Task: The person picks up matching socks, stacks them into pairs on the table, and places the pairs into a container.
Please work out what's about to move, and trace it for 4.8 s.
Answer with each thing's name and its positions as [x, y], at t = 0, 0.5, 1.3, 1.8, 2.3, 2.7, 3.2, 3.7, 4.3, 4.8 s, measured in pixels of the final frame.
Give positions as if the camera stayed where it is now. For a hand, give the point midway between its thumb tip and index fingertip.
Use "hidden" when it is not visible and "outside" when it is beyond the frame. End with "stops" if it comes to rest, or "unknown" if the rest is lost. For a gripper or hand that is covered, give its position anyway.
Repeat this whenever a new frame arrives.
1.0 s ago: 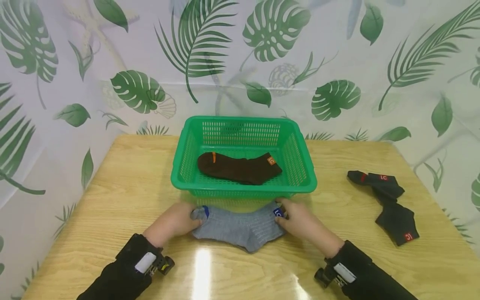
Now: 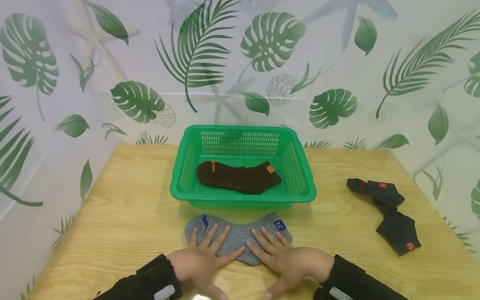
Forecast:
pair of gray socks: [239, 237] [241, 240] [238, 237] [239, 234] [238, 237] [238, 239] [240, 243] [244, 183] [240, 146] [243, 167]
left hand: [244, 262] [242, 236] [226, 227] [243, 272] [204, 218] [203, 222] [211, 214] [205, 159] [212, 126] [221, 143]
right hand: [261, 257] [263, 235] [270, 227] [257, 271] [287, 216] [284, 222] [283, 220] [297, 169] [280, 138] [281, 153]

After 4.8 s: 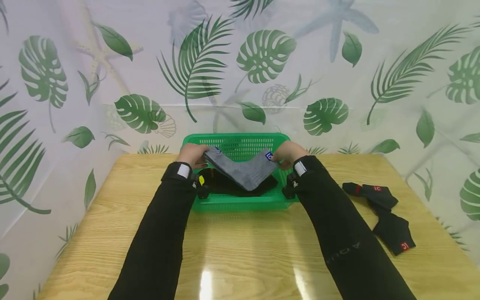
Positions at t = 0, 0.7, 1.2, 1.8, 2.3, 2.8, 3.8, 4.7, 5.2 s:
pair of gray socks: [241, 172] [243, 198] [246, 225] [249, 204] [250, 194] [247, 209] [246, 209] stops
green plastic basket: [240, 172] [242, 178] [245, 200] stops
left hand: [219, 150] [217, 185] [215, 220] [222, 183] [222, 173] [223, 188] [222, 194] [246, 214] [244, 214]
right hand: [277, 158] [282, 185] [281, 199] [287, 181] [289, 175] [285, 190] [285, 193] [260, 214] [261, 217]

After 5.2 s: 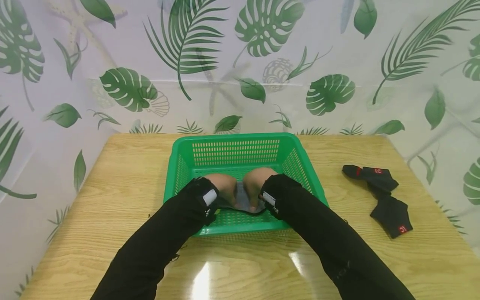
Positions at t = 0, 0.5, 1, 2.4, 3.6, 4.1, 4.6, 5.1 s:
pair of gray socks: [241, 197] [239, 196] [239, 191] [242, 163] stops
navy sock with red marks: [372, 176] [372, 176] [372, 176] [372, 176] [379, 178] [306, 208] [251, 242] [245, 229]
green plastic basket: [243, 183] [243, 183] [243, 183] [243, 189] [243, 156] stops
left hand: [241, 199] [238, 183] [221, 185] unknown
right hand: [259, 202] [260, 199] [271, 187] [314, 181] [345, 176] [281, 212] [258, 212] [285, 211]

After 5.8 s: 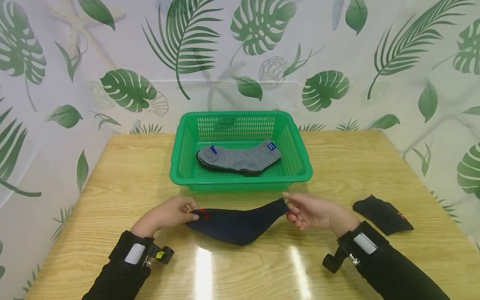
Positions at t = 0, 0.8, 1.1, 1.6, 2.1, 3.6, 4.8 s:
navy sock with red marks: [240, 226] [234, 223] [236, 216] [240, 212] [259, 199] stops
navy sock with red marks: [383, 215] [383, 215] [383, 215] [383, 215] hidden [232, 204] [223, 209]
left hand: [209, 211] [243, 239] [236, 231] [237, 221] [225, 220] [248, 194] [216, 207]
right hand: [293, 200] [251, 238] [254, 233] [277, 212] unknown

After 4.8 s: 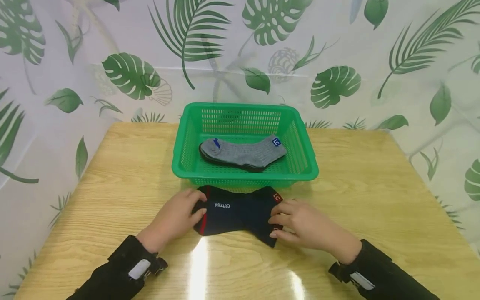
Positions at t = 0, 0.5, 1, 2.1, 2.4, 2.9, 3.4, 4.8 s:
navy sock with red marks: [239, 215] [240, 216] [242, 201] [240, 209] [238, 208] [239, 207] [237, 207] [234, 212]
left hand: [218, 203] [216, 218] [216, 187] [212, 188] [212, 191] [212, 191] [237, 214] unknown
right hand: [275, 217] [279, 225] [286, 195] [278, 191] [277, 194] [279, 197] [251, 226] [255, 215]

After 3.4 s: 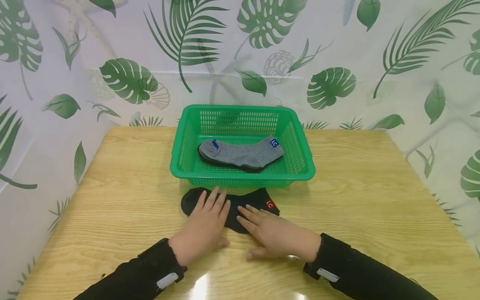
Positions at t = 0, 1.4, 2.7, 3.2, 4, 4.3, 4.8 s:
navy sock with red marks: [235, 208] [232, 214] [236, 216] [243, 175] [246, 178] [247, 179] [242, 201]
green plastic basket: [242, 147] [242, 147] [242, 147] [242, 147] [242, 182] [242, 197] [242, 197]
right hand: [249, 228] [253, 217] [276, 198] [289, 166] unknown

